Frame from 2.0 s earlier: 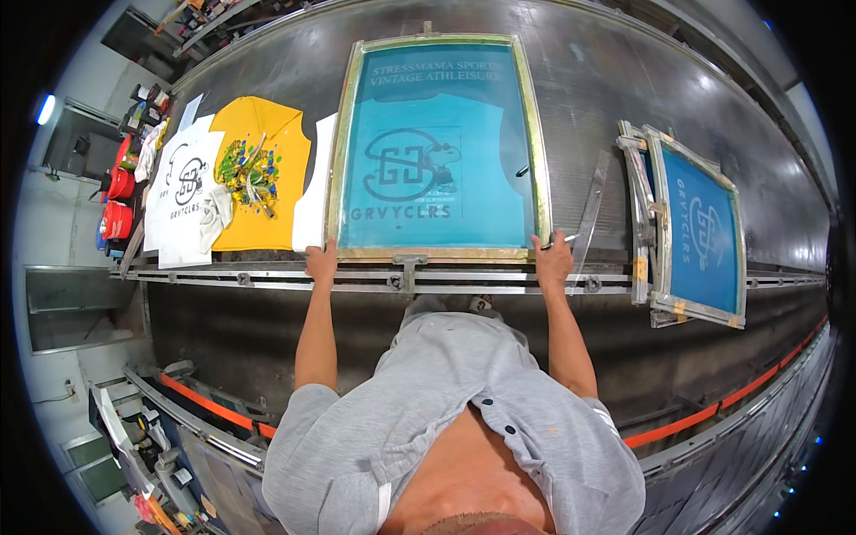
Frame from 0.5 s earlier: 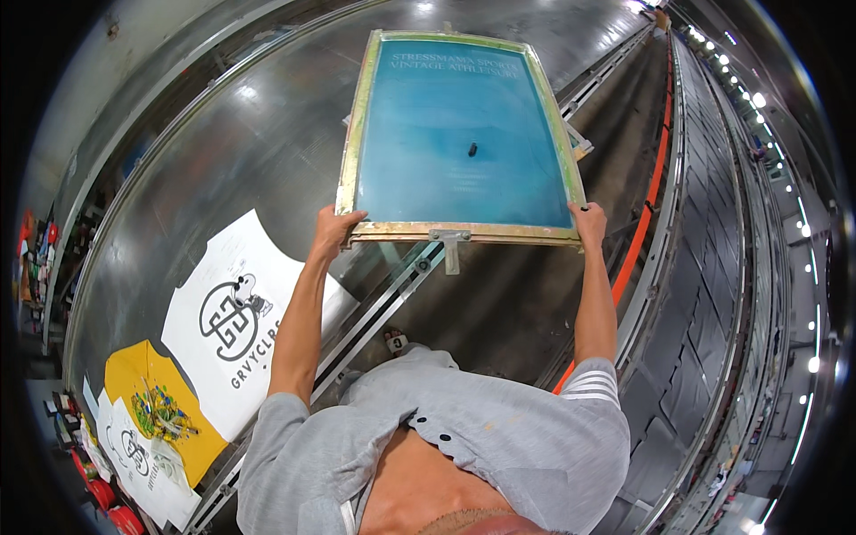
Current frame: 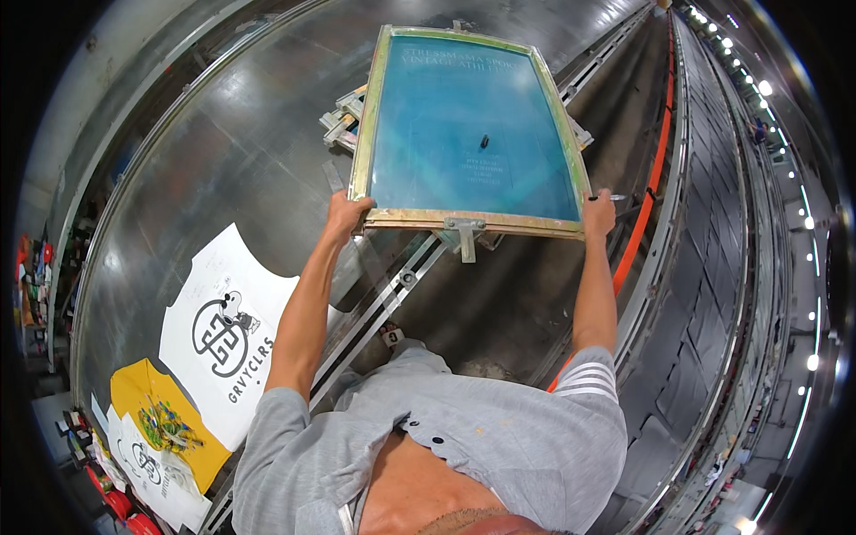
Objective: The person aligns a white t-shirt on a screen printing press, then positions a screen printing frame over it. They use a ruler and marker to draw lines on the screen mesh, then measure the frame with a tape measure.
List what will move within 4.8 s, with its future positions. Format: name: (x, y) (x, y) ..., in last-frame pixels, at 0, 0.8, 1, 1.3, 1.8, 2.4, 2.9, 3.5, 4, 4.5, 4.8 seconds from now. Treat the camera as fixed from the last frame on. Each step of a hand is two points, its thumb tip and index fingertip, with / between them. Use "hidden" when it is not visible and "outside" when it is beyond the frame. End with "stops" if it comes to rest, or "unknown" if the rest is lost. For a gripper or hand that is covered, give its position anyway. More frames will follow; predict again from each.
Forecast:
large teal screen printing frame: (468, 131) (444, 126) stops
black marker pen: (606, 198) (391, 233) (366, 256) (360, 273) (309, 310) (355, 291) (357, 283) (341, 276) (347, 280) (357, 273) (355, 304)
small black marker cap: (484, 140) (358, 260) (344, 279) (314, 289) (305, 317) hidden hidden hidden hidden hidden hidden
white shirt-shaped sheet with logo: (230, 334) (230, 334) (230, 334) (230, 334) (230, 334) (251, 323) (256, 320) (254, 321) (247, 327) (240, 332) (235, 355)
left hand: (374, 200)/(370, 201) (366, 256)/(359, 234) (348, 275)/(344, 255) (312, 298)/(308, 288) (293, 334)/(286, 325) (250, 393)/(249, 390) (232, 440)/(236, 445) (216, 444)/(220, 452) (199, 451)/(204, 461) (185, 465)/(190, 471) (162, 472)/(165, 474)
right hand: (586, 187)/(599, 190) (363, 241)/(367, 236) (344, 269)/(345, 261) (350, 263)/(344, 264) (295, 318)/(298, 319) (335, 281)/(339, 285) (335, 289)/(348, 286) (324, 284)/(334, 283) (323, 277)/(332, 280) (334, 269)/(343, 270) (336, 299)/(347, 299)

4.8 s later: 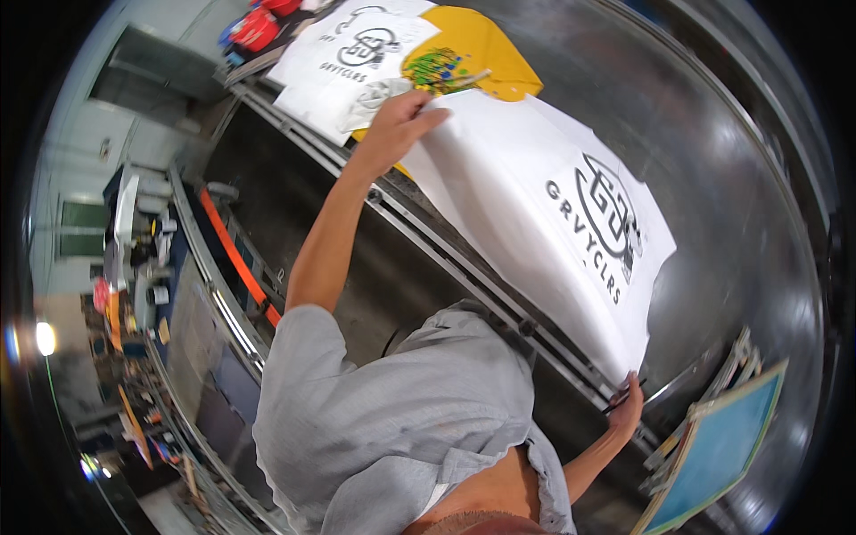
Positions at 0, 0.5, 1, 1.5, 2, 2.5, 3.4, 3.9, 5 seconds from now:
black marker pen: (626, 391) (631, 345) hidden hidden hidden hidden hidden hidden hidden
white shirt-shaped sheet with logo: (562, 221) (515, 211) (529, 232) (537, 253) (533, 262) (524, 253) (526, 255) (516, 233) (324, 9)
white shirt-shaped sheet with logo: (350, 64) (350, 64) (371, 78) (372, 85) (378, 82) (361, 55) (358, 69) stops
white shirt-shaped sheet with logo: (334, 27) (334, 27) (334, 27) (334, 27) (334, 27) (334, 27) (349, 35) (345, 18) (173, 86)
left hand: (447, 121)/(436, 122) (405, 112)/(397, 116) (315, 100)/(308, 99) (307, 100)/(293, 99) (311, 90)/(311, 95) (316, 85)/(317, 83) (293, 76)/(301, 83) (286, 56)/(294, 59) (250, 112)/(260, 109)
right hand: (634, 374)/(628, 378) (620, 333)/(619, 329) (630, 354)/(636, 354) (636, 389)/(656, 373) (615, 412)/(636, 404) (604, 409)/(620, 405) (613, 393)/(619, 393) (584, 381)/(604, 395) outside

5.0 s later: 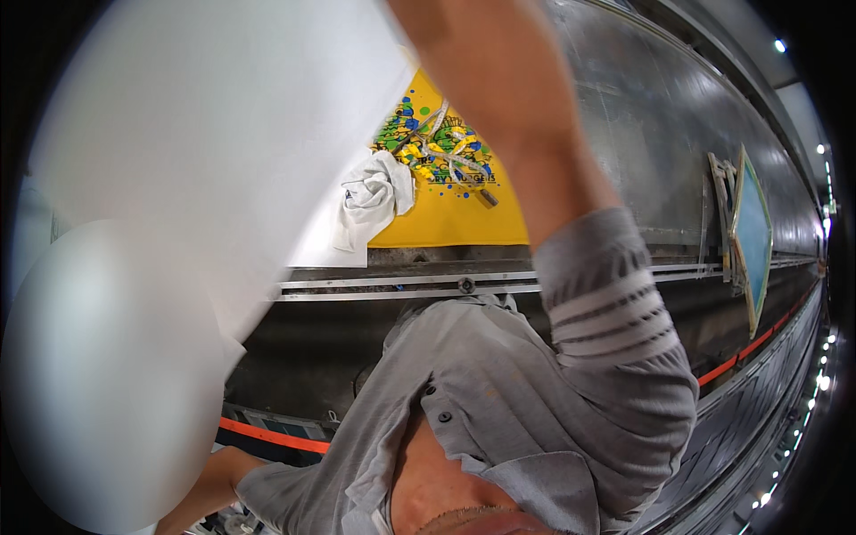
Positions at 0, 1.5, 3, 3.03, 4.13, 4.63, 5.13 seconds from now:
black marker pen: hidden (634, 218) (691, 180) (695, 182) (698, 200) (668, 189) (674, 190)
white shirt-shaped sheet with logo: (214, 134) (659, 129) hidden hidden hidden hidden hidden
white shirt-shaped sheet with logo: (114, 374) (590, 115) (651, 181) (655, 181) (650, 180) (622, 173) (619, 164)
left hand: (235, 320)/(236, 307) (667, 31)/outside (500, 184)/(496, 185) (502, 183)/(498, 183) (509, 223)/(504, 227) (500, 222)/(488, 223) (603, 204)/(592, 177)
right hand: outside (658, 188)/(641, 183) (680, 172)/(687, 175) (682, 172)/(689, 175) (685, 193)/(689, 195) (658, 194)/(663, 197) (663, 192)/(670, 199)

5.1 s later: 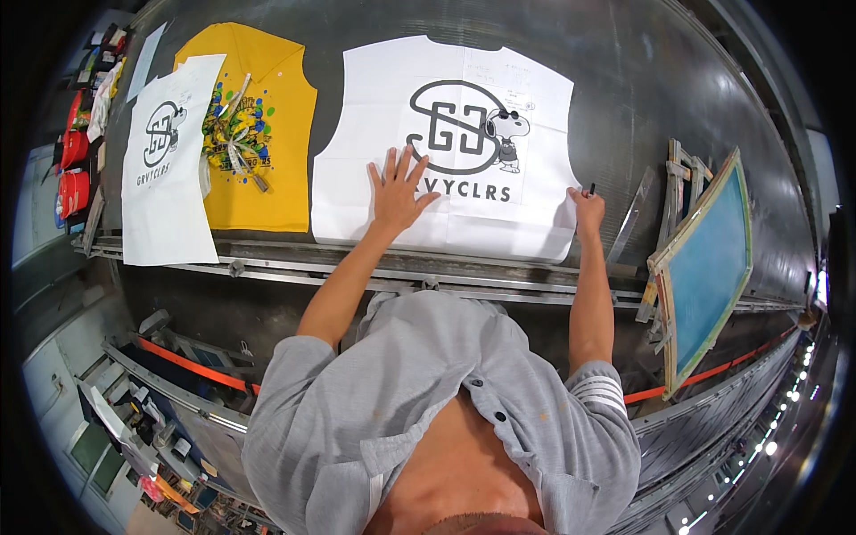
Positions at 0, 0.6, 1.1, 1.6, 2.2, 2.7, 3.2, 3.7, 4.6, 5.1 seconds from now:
large teal screen printing frame: (706, 265) (706, 265) (706, 265) (706, 265) (706, 265) (706, 265) (706, 265) (678, 256) (527, 147) (478, 146)
black marker pen: (590, 193) (589, 203) (586, 189) (496, 206) (592, 210) (590, 208) (583, 215) hidden hidden (603, 206)
left hand: (437, 195)/(425, 159) (444, 165)/(441, 130) (450, 201)/(446, 164) (453, 207)/(446, 170) (325, 167)/(300, 165) (450, 163)/(438, 129) (456, 134)/(448, 108) (625, 195)/(616, 187) (409, 180)/(394, 177) (362, 197)/(347, 184)
right hand: (569, 191)/(579, 203) (573, 191)/(579, 200) (569, 188)/(575, 201) (498, 199)/(505, 181) (571, 211)/(583, 215) (570, 207)/(574, 213) (572, 212)/(577, 216) (694, 346)/(692, 358) (640, 229)/(653, 231) (589, 199)/(600, 202)

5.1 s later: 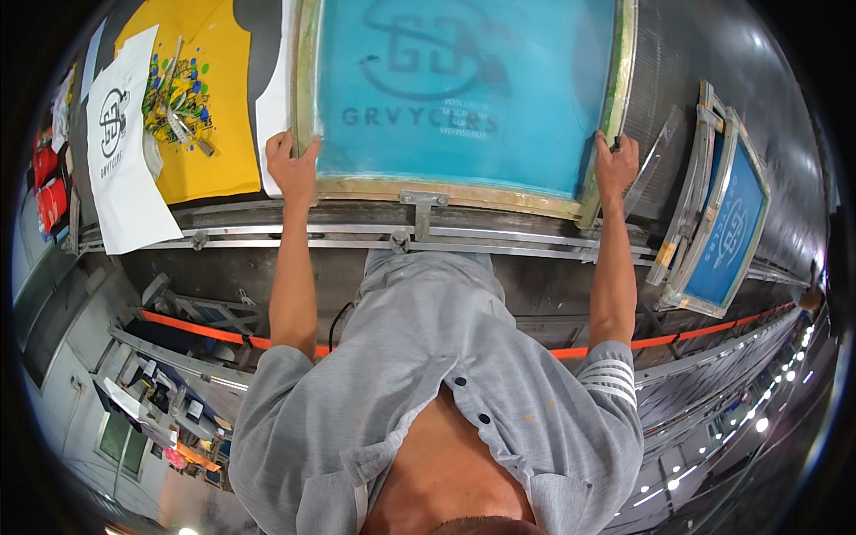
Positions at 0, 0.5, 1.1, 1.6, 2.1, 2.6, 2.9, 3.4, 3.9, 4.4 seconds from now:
large teal screen printing frame: (461, 67) (459, 71) (465, 53) (461, 50) (462, 49) (462, 54) (466, 56) (463, 53) (471, 55) (463, 50)
black marker pen: (617, 144) (612, 149) (617, 160) (619, 162) (623, 167) (623, 172) (628, 171) (630, 174) (626, 172) (623, 170)
left hand: (317, 141)/(299, 129) (314, 151)/(295, 139) (317, 106)/(292, 70) (300, 120)/(277, 79) (294, 127)/(267, 93) (297, 129)/(268, 100) (311, 127)/(281, 89) (315, 121)/(287, 83) (315, 120)/(281, 93) (291, 132)/(263, 104)
right hand: (599, 135)/(613, 139) (596, 139)/(611, 136) (604, 149)/(618, 142) (607, 151)/(622, 140) (606, 154)/(624, 144) (610, 162)/(625, 151) (617, 159)/(631, 150) (619, 160)/(634, 154) (616, 161)/(630, 155) (612, 159)/(626, 149)

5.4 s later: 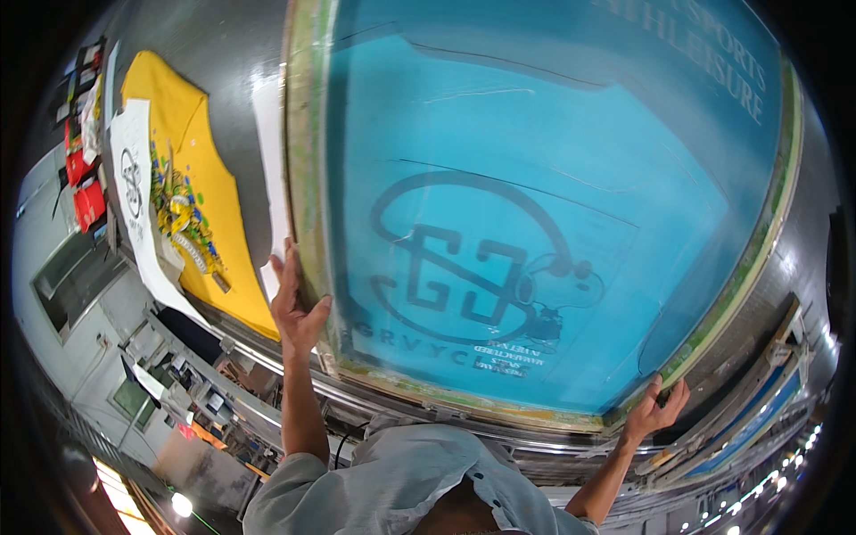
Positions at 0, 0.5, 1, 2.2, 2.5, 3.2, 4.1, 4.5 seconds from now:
large teal screen printing frame: (535, 214) (522, 256) (526, 309) (516, 319) (512, 293) (533, 202) (528, 213) (527, 213)
black marker pen: (662, 399) (666, 388) (667, 381) (671, 379) (670, 379) (668, 390) (659, 396) (659, 397)
left hand: (326, 298)/(288, 248) (315, 281)/(284, 236) (312, 267)/(282, 224) (317, 267)/(288, 223) (322, 269)/(288, 224) (333, 296)/(298, 239) (313, 293)/(281, 250) (309, 290)/(276, 250)
right hand: (663, 378)/(680, 374) (664, 367)/(681, 364) (663, 361)/(681, 359) (665, 359)/(683, 356) (666, 359)/(684, 357) (667, 372)/(682, 369) (656, 378)/(675, 373) (658, 378)/(676, 373)

